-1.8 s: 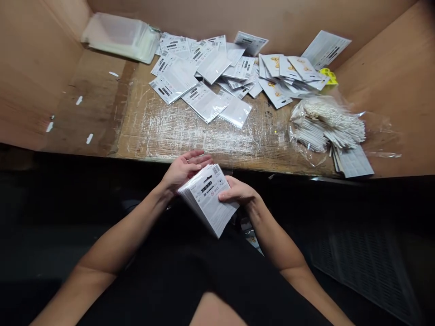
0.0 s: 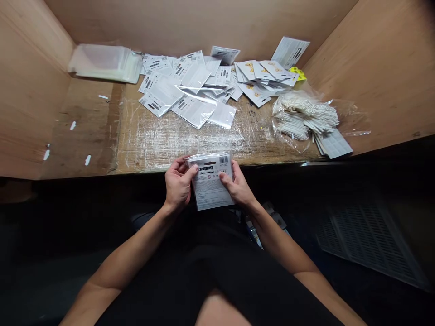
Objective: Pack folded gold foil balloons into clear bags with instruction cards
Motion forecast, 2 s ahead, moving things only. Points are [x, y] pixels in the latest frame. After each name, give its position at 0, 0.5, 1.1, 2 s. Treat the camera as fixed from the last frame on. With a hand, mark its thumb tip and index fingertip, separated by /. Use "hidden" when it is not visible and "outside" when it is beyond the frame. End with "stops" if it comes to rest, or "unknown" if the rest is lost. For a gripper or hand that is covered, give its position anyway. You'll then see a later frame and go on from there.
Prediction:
stack of bagged white instruction cards: [213, 181] [207, 181] [200, 198] [199, 203]
left hand: [200, 165]/[191, 158] [195, 166]/[185, 156] [185, 175]/[178, 166] [190, 176]/[184, 173]
right hand: [218, 174]/[222, 165] [211, 173]/[217, 164] [204, 186]/[207, 174] [197, 183]/[199, 188]

